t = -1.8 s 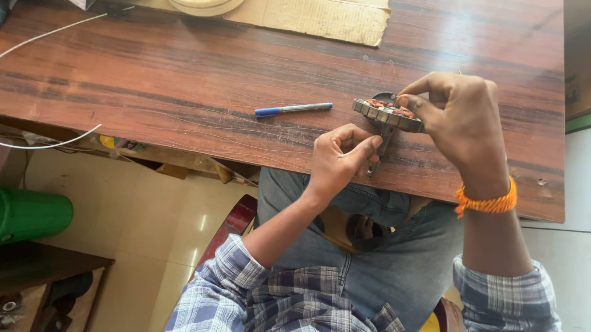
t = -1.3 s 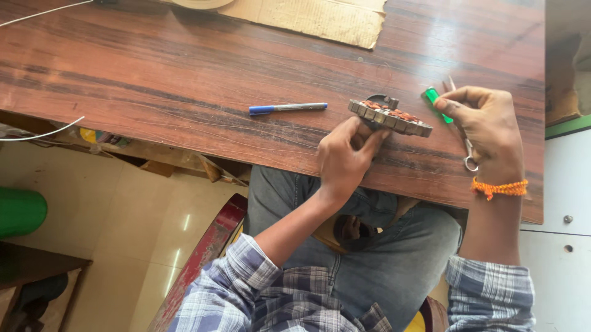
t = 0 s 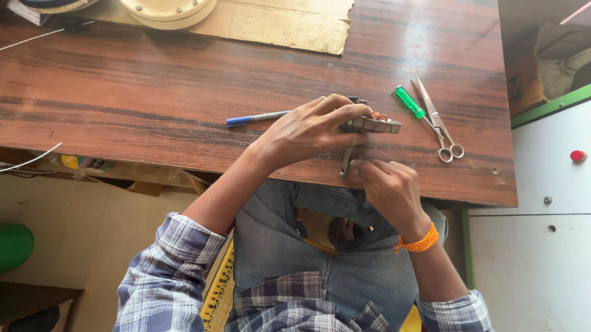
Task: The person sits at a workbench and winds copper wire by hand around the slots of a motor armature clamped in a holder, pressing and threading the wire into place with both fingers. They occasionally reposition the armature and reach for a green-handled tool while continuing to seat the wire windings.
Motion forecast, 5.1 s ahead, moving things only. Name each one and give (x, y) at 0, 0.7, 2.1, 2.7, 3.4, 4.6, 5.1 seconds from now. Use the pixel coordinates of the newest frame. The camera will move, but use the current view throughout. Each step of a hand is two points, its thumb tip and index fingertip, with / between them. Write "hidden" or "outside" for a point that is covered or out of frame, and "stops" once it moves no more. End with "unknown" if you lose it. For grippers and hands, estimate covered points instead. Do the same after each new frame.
thin copper wire: (354, 161) (365, 100) (417, 100) (362, 161) (352, 174) (364, 100) (378, 102)
left hand: (341, 143)/(364, 138) (351, 137)/(345, 146) (356, 131)/(370, 102) (351, 141)/(367, 109) (341, 128)/(374, 132) (361, 138)/(359, 145) (357, 132)/(355, 138)
right hand: (360, 172)/(354, 166) (373, 92)/(372, 90) (420, 97)/(422, 94) (369, 162)/(370, 157) (361, 180)/(356, 174) (367, 98)/(368, 94) (383, 99)/(385, 96)

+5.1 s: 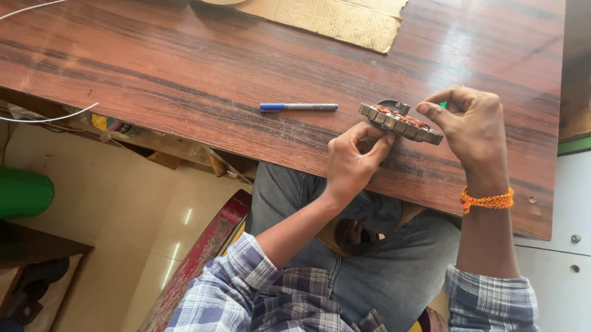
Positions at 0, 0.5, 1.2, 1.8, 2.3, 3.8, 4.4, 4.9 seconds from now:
thin copper wire: (416, 108) (457, 111) (406, 159) (385, 176) (408, 121) (387, 162) (426, 179) (404, 110)
left hand: (390, 136)/(386, 142) (402, 133)/(436, 113) (399, 138)/(413, 103) (381, 150)/(407, 149) (386, 149)/(382, 148) (395, 138)/(423, 114) (387, 159)/(383, 152) (386, 144)/(384, 146)
right hand: (422, 106)/(425, 103) (464, 108)/(467, 108) (414, 157)/(416, 152) (392, 182)/(390, 178) (413, 123)/(420, 122) (393, 171)/(393, 163) (431, 180)/(434, 177) (411, 108)/(410, 106)

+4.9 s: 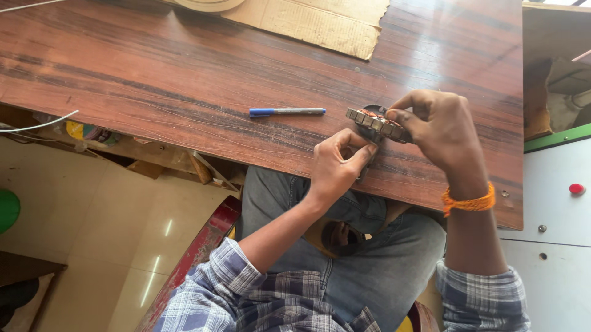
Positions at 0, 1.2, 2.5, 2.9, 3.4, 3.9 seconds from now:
motor armature with copper windings: (379, 124) (386, 130) (385, 125) (379, 123) (385, 125) (391, 133)
thin copper wire: (387, 113) (424, 143) (383, 183) (388, 110) (406, 113) (437, 126)
left hand: (372, 146)/(369, 148) (374, 142)/(409, 99) (361, 159)/(367, 154) (369, 146)/(363, 147) (378, 133)/(369, 136) (380, 135)/(418, 113)
right hand: (394, 111)/(392, 110) (435, 145)/(433, 139) (392, 190)/(388, 183) (397, 108)/(399, 105) (413, 112)/(412, 108) (449, 129)/(443, 130)

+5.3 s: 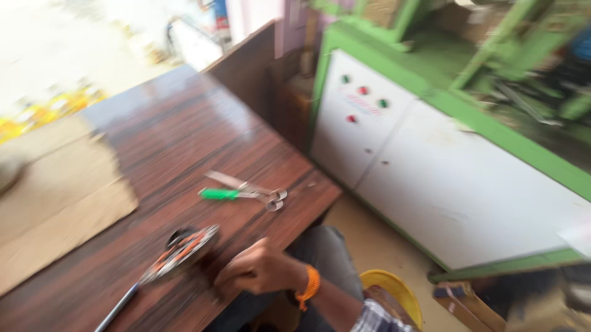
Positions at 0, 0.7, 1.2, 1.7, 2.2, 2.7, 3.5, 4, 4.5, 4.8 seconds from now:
thin copper wire: hidden (243, 249) (249, 247) (250, 262) (244, 263) (240, 267) (245, 264) (242, 263) (241, 259) (242, 258)
left hand: (287, 326)/(279, 321) (265, 317)/(269, 313) outside outside/(204, 330) outside/(210, 329) outside/(201, 322) outside outside/(269, 331) stops
right hand: (236, 283)/(223, 281) (262, 239)/(245, 241) (266, 241)/(253, 241) (263, 252)/(253, 253) (258, 255)/(248, 255) (256, 260)/(246, 262) (259, 256)/(248, 257) (254, 256)/(245, 257) stops

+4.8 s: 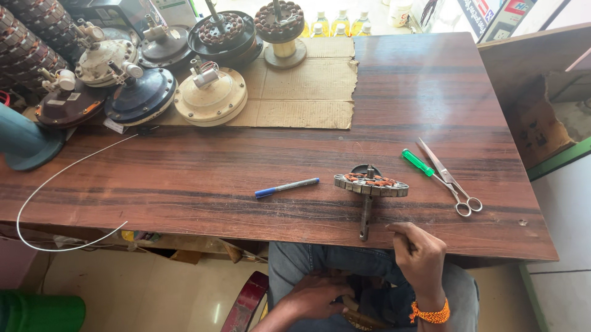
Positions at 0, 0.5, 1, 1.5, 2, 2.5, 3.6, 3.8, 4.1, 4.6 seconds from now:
thin copper wire: (386, 226) (391, 229) (399, 222) (373, 177) (404, 165) (411, 199) (385, 208) (372, 179) (395, 163) (418, 169)
left hand: (345, 312)/(354, 294) (358, 253)/(382, 237) (375, 230)/(373, 217) (370, 209)/(370, 211) (372, 198)/(366, 197) (367, 203)/(388, 163) (374, 216)/(368, 210) (370, 205)/(368, 206) (376, 194)/(374, 197) (376, 194)/(393, 166)
right hand: (399, 231)/(392, 225) (393, 232)/(386, 228) (405, 223)/(405, 218) (380, 177)/(378, 173) (407, 162)/(408, 160) (423, 201)/(419, 197) (390, 206)/(394, 202) (377, 175)/(376, 172) (398, 164)/(398, 162) (427, 170)/(428, 170)

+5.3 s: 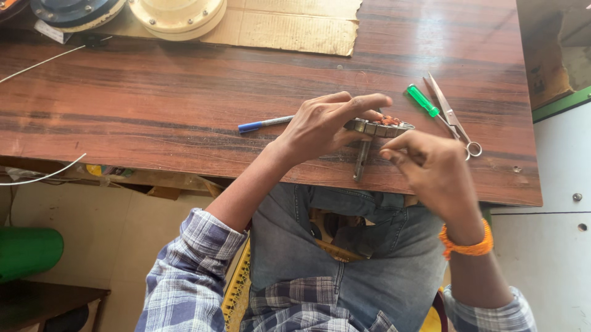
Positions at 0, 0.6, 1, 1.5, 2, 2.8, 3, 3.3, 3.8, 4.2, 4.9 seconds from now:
motor armature with copper windings: (376, 126) (374, 126) (372, 125) (371, 124) (370, 121) (375, 122) (379, 128) (374, 125) (374, 125) (376, 124) (365, 120)
thin copper wire: (380, 151) (381, 157) (368, 159) (366, 157) (382, 145) (397, 105) (409, 109) (424, 118) (366, 157) (362, 163) (369, 111)
left hand: (368, 136)/(388, 94) (365, 138)/(387, 85) (362, 135)/(381, 94) (348, 142)/(374, 145) (362, 146)/(356, 144) (369, 133)/(355, 135) (379, 145)/(399, 107) (369, 143)/(384, 78) (369, 137)/(385, 82) (354, 147)/(373, 143) (367, 143)/(364, 148)
right hand: (387, 152)/(388, 145) (387, 155)/(385, 148) (380, 164)/(375, 160) (376, 171)/(369, 161) (386, 147)/(392, 142) (401, 103)/(405, 100) (414, 108)/(415, 106) (430, 117)/(428, 118) (374, 161)/(374, 157) (367, 167)/(370, 163) (379, 106)/(377, 102)

